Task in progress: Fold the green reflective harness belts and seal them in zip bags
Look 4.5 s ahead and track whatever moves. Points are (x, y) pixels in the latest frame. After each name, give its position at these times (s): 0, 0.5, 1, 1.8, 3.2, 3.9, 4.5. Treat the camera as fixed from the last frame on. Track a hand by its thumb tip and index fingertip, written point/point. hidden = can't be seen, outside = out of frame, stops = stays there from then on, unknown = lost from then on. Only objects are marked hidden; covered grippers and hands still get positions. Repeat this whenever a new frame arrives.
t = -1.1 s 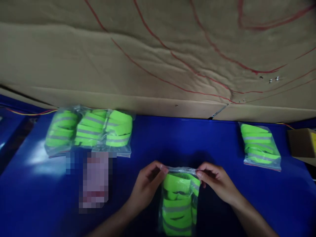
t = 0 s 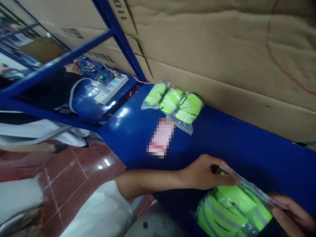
zip bag packed with a green harness: (233, 207) (221, 218) (217, 227) outside outside (292, 175) (224, 133)
left hand: (244, 186)/(237, 181) (247, 202)/(238, 190) (239, 209)/(233, 201) (235, 207)/(236, 204) (232, 205)/(229, 206) (220, 177)/(229, 172) (199, 120)/(195, 106)

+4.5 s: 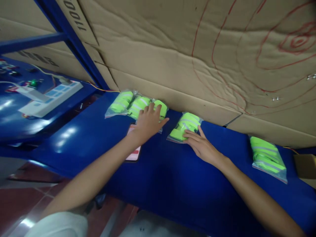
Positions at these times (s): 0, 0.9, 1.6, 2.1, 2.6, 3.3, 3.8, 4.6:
zip bag packed with a green harness: (186, 128) (159, 113) (154, 114) (156, 115) stops
clear zip bag: (159, 111) (179, 147) (173, 166) (169, 172) (188, 159) (191, 150) stops
green reflective harness belt: (159, 109) (180, 144) (173, 166) (172, 166) (190, 155) (192, 149) stops
smartphone with pink screen: (133, 146) (133, 146) (133, 146) (127, 140) (132, 153) (131, 158) stops
left hand: (166, 120)/(162, 109) (178, 152)/(170, 136) (173, 175)/(168, 156) (139, 147)/(123, 129) (133, 166)/(129, 144) (195, 170)/(194, 170) (199, 176)/(196, 175) (197, 174)/(197, 174)
right hand: (190, 144)/(183, 145) (158, 129)/(156, 126) (163, 130)/(157, 125) (177, 196)/(165, 191) (190, 190)/(190, 177) (206, 174)/(204, 172) (200, 173)/(200, 179) (199, 177)/(200, 180)

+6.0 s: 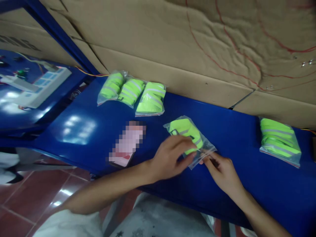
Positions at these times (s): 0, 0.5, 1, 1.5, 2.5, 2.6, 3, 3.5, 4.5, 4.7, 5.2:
clear zip bag: (190, 140) (203, 142) (207, 149) (210, 147) (79, 129) (82, 128) stops
green reflective harness belt: (187, 135) (199, 141) (202, 147) (207, 147) (212, 139) (211, 139) (204, 141) (204, 146) (207, 160) (207, 161) (211, 170)
left hand: (192, 151)/(195, 145) (185, 134)/(184, 123) (192, 148)/(188, 138) (189, 140)/(181, 137) (64, 135)/(47, 134) (70, 138)/(48, 132) (162, 161)/(162, 144) (197, 153)/(192, 132) (196, 161)/(199, 145) (196, 160)/(196, 144) (193, 159)/(202, 145)
right hand: (203, 156)/(197, 152) (206, 156)/(209, 141) (208, 156)/(209, 140) (217, 156)/(219, 142) (220, 141)/(222, 134) (219, 142)/(221, 134) (213, 147)/(215, 137) (211, 155)/(211, 143) (224, 171)/(218, 171) (233, 173)/(217, 174) (229, 196)/(214, 186)

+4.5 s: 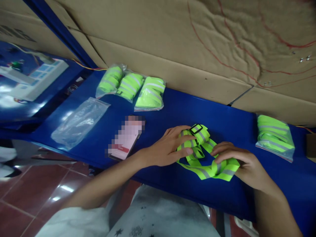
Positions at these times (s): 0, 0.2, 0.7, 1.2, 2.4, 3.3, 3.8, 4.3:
green reflective harness belt: (204, 154) (204, 155) (207, 164) (206, 152) (216, 139) (221, 137) (226, 146) (230, 152)
left hand: (194, 154)/(197, 139) (193, 154)/(194, 139) (190, 153)/(199, 140) (181, 125)/(188, 119) (179, 127)/(179, 120) (183, 127)/(172, 116) (186, 144)/(195, 136) (200, 162)/(204, 147)
right hand: (220, 164)/(215, 164) (228, 166)/(213, 168) (224, 187)/(211, 178) (215, 162)/(210, 160) (196, 160)/(191, 150) (205, 154)/(202, 148) (207, 153)/(205, 139) (201, 158)/(201, 149)

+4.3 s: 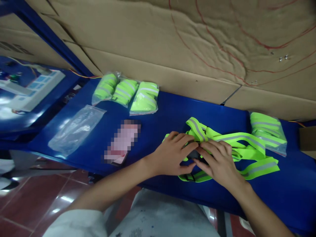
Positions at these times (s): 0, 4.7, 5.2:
green reflective harness belt: (222, 150) hidden (201, 154)

